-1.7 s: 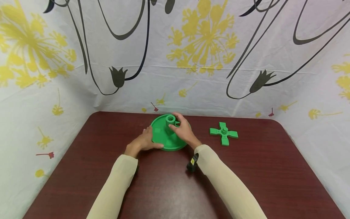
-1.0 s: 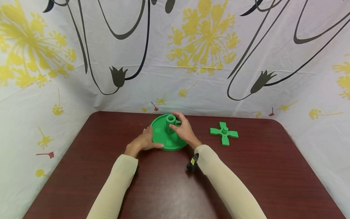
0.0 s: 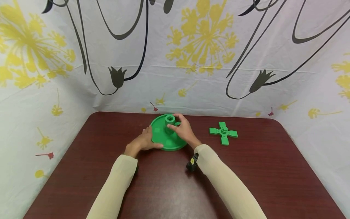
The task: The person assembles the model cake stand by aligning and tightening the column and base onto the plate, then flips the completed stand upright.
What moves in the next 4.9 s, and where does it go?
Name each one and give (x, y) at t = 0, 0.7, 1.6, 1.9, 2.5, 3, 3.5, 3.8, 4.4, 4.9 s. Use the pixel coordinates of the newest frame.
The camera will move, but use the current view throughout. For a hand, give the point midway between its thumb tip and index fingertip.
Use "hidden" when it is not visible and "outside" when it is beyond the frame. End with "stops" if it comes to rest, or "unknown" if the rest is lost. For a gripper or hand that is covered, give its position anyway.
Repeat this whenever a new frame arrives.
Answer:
green cross-shaped base: (224, 133) (224, 133) (224, 133) (224, 133) (224, 133) (224, 133) (224, 133) (221, 131) (211, 124) (201, 121)
right hand: (173, 120) (173, 120) (175, 120) (185, 119) (218, 119) (231, 123) (234, 134) (234, 133) (222, 124) (208, 115)

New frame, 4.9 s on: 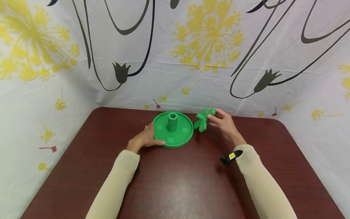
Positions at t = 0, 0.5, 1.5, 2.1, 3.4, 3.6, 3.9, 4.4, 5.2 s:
green cross-shaped base: (204, 119) (190, 119) (177, 113) (172, 113) stops
right hand: (211, 113) (196, 110) (178, 109) (171, 114) (183, 112) (184, 113) (184, 117) (183, 114) (188, 108)

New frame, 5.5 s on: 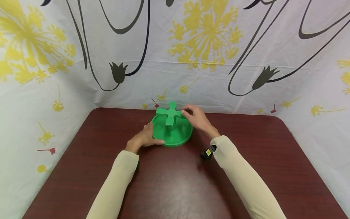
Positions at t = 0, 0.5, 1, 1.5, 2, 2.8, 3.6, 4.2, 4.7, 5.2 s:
right hand: (184, 111) (183, 115) (184, 109) (184, 115) (180, 119) (181, 117) (179, 118) (178, 118) (194, 114) (193, 128)

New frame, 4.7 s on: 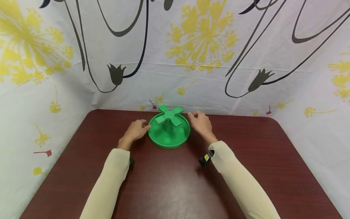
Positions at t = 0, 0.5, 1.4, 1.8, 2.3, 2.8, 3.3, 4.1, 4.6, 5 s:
round green plate: (169, 130) (169, 130) (172, 129) (176, 122) (178, 114) (180, 107) (181, 104) (182, 109) (183, 111) (184, 116)
green threaded column: (169, 125) (169, 125) (172, 124) (176, 121) (178, 118) (180, 115) (181, 119) (182, 125) hidden hidden
green cross-shaped base: (170, 114) (170, 115) (173, 114) (176, 113) (178, 120) (181, 126) (181, 130) (181, 131) (182, 132) (183, 137)
left hand: (152, 123) (153, 122) (153, 126) (156, 122) (160, 113) (161, 106) (161, 106) (163, 106) (165, 106) (166, 111)
right hand: (192, 116) (190, 129) (196, 129) (200, 123) (201, 113) (204, 109) (205, 105) (211, 106) (210, 108) (210, 113)

